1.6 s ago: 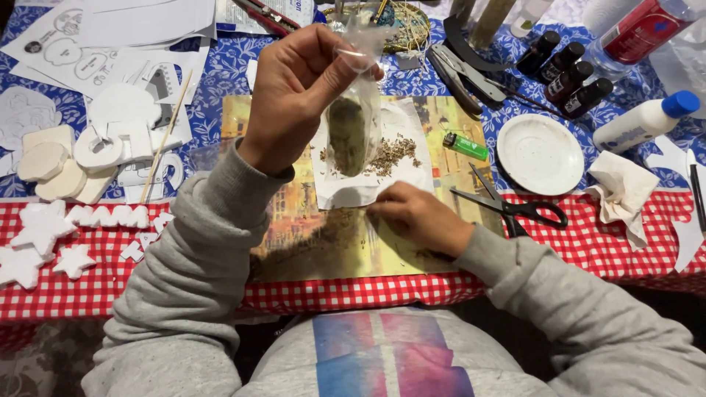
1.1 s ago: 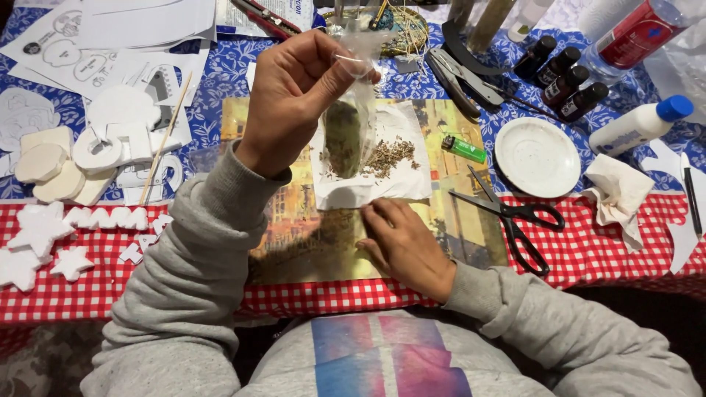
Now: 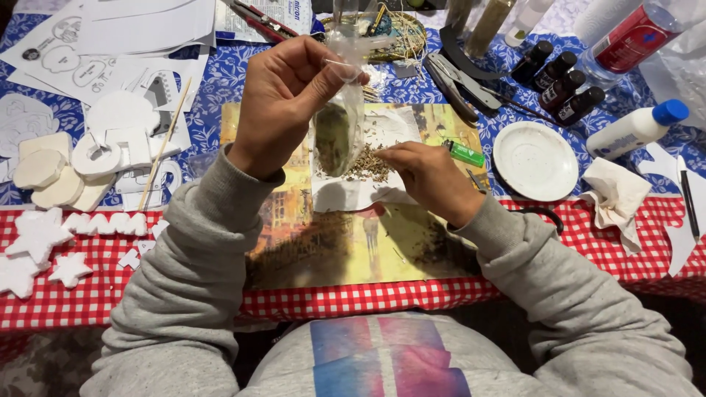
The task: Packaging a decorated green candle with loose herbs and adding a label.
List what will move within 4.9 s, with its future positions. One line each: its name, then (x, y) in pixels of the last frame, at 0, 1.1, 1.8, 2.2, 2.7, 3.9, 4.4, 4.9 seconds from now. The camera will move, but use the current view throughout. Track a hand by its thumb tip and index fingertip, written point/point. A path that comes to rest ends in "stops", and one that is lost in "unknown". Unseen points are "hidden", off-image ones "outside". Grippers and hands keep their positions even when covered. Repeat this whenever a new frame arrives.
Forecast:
green candle in clear plastic bag: (334, 133) (339, 138) (337, 136) (338, 138) (337, 138) (335, 137) (328, 131) (318, 125)
left hand: (342, 71)/(346, 72) (349, 80)/(353, 78) (346, 74)/(350, 74) (348, 77)/(351, 77) (348, 79)/(353, 78) (344, 75)/(348, 73) (331, 66)/(336, 66) (320, 52)/(325, 57)
right hand: (389, 167)/(377, 156) (381, 234)/(377, 222) (391, 217)/(366, 205) (404, 254)/(380, 230) (385, 227)/(383, 216) (383, 231)/(384, 220) (392, 175)/(380, 163) (360, 167)/(366, 171)

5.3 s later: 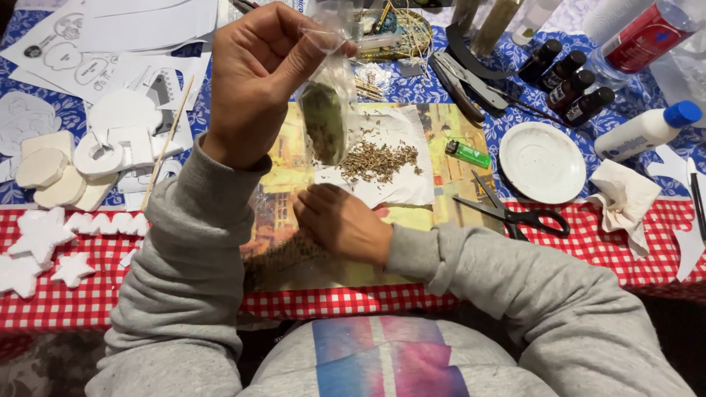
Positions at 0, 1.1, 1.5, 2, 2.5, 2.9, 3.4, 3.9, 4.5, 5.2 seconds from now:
green candle in clear plastic bag: (324, 118) (315, 119) (319, 118) (319, 109) (320, 111) (323, 123) (344, 138) (349, 178) (357, 197) (355, 206)
left hand: (325, 38)/(326, 54) (313, 37)/(316, 52) (317, 38)/(322, 48) (321, 33)/(325, 44) (321, 36)/(328, 40) (326, 52)/(332, 54) (354, 79)/(359, 81) (359, 133)/(362, 128) (341, 174)/(339, 153) (325, 190)/(316, 175)
right hand: (300, 226)/(297, 202) (374, 187)/(359, 175) (390, 128)/(380, 123) (374, 113)/(380, 110) (383, 118)/(382, 110) (378, 136)/(379, 119) (391, 136)/(376, 85) (379, 148)/(379, 103) (408, 166)/(398, 161) (422, 181)/(430, 166)

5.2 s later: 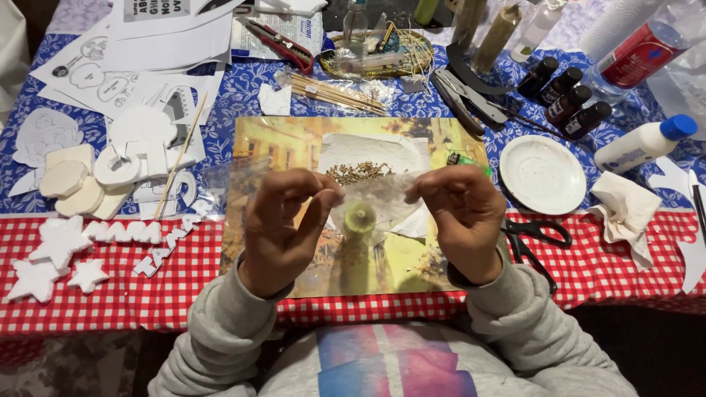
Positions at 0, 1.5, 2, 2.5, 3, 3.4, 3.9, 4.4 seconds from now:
green candle in clear plastic bag: (360, 216) (358, 223) (360, 226) (359, 224) (363, 223) (377, 220) (337, 217) (289, 194)
white paper napkin with dried herbs: (373, 180) (373, 180) (373, 180) (373, 180) (373, 180) (373, 180) (377, 187) (324, 181)
left hand: (330, 200)/(322, 185) (339, 210)/(345, 196) (348, 212)/(353, 200) (352, 212)/(351, 200) (365, 221)/(361, 201) (371, 211)/(363, 204) (326, 189)/(325, 191) (269, 162)/(258, 160)
right hand: (427, 192)/(435, 178) (421, 198)/(418, 185) (406, 210)/(406, 186) (406, 199)/(405, 190) (402, 201)/(402, 194) (403, 198)/(401, 191) (426, 190)/(424, 187) (366, 181)/(371, 169)

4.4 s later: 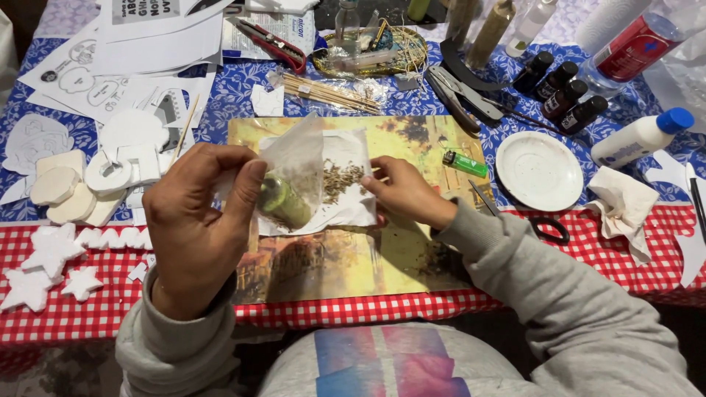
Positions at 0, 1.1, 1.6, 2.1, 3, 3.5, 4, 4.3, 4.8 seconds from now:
green candle in clear plastic bag: (285, 196) (405, 208) (397, 213) (400, 209) (410, 206) (403, 210) (405, 217) stops
white paper napkin with dried herbs: (322, 181) (304, 175) stops
left hand: (263, 165)/(253, 163) (403, 198)/(400, 187) (378, 199)/(384, 190) (380, 216)/(378, 182) (386, 226)/(390, 203) (384, 233)/(384, 189) (389, 203)/(393, 190) (385, 205)/(385, 190) (390, 215)/(390, 199)
right hand: (364, 180)/(370, 167) (431, 193)/(432, 181) (435, 193)/(433, 182) (432, 184)/(430, 179) (432, 188)/(429, 181) (430, 188)/(428, 182) (444, 187)/(443, 172) (444, 199)/(445, 183) (434, 203)/(435, 179)

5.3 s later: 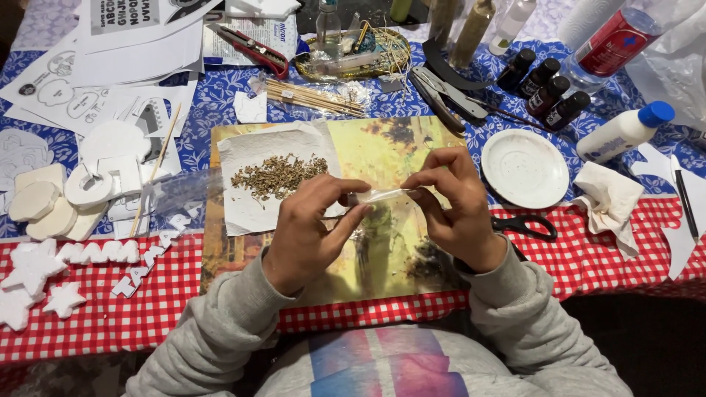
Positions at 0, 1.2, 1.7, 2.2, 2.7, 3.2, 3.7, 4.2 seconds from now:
left hand: (368, 210)/(366, 190) (388, 200)/(390, 191) (385, 203)/(396, 189) (388, 198)/(380, 171) (380, 199)/(378, 190) (373, 203)/(374, 195) (372, 201)/(381, 200) (379, 197)/(376, 193)
right hand: (410, 190)/(410, 181) (406, 179)/(400, 176) (404, 185)/(395, 176) (395, 197)/(394, 174) (399, 199)/(398, 181) (399, 201)/(396, 181) (394, 204)/(393, 199) (388, 205)/(391, 196)

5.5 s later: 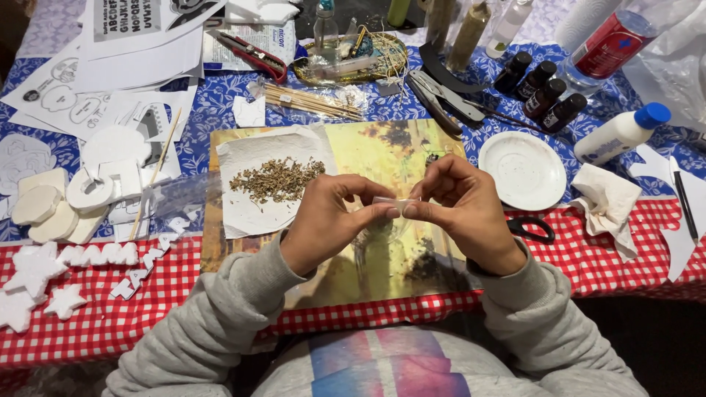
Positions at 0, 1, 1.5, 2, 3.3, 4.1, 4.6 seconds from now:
green candle in clear plastic bag: (384, 223) (373, 208) (372, 212) (375, 213) (377, 213) (372, 219) (362, 215)
small printed paper label: hidden hidden (386, 86) (393, 96) (406, 156) (380, 186) (378, 186)
small gray folded label: (389, 88) hidden hidden (383, 86) (371, 107) stops
left hand: (392, 210)/(393, 199) (375, 203)/(375, 194) (375, 202)/(376, 194) (377, 204)/(377, 195) (379, 203)/(378, 195) (370, 209)/(366, 202) (366, 209)/(368, 197)
right hand: (409, 206)/(424, 185) (382, 80)/(391, 80) (390, 79)/(392, 77) (402, 93)/(401, 89) (404, 167)/(395, 141) (385, 178)/(387, 163) (371, 218)/(377, 176)

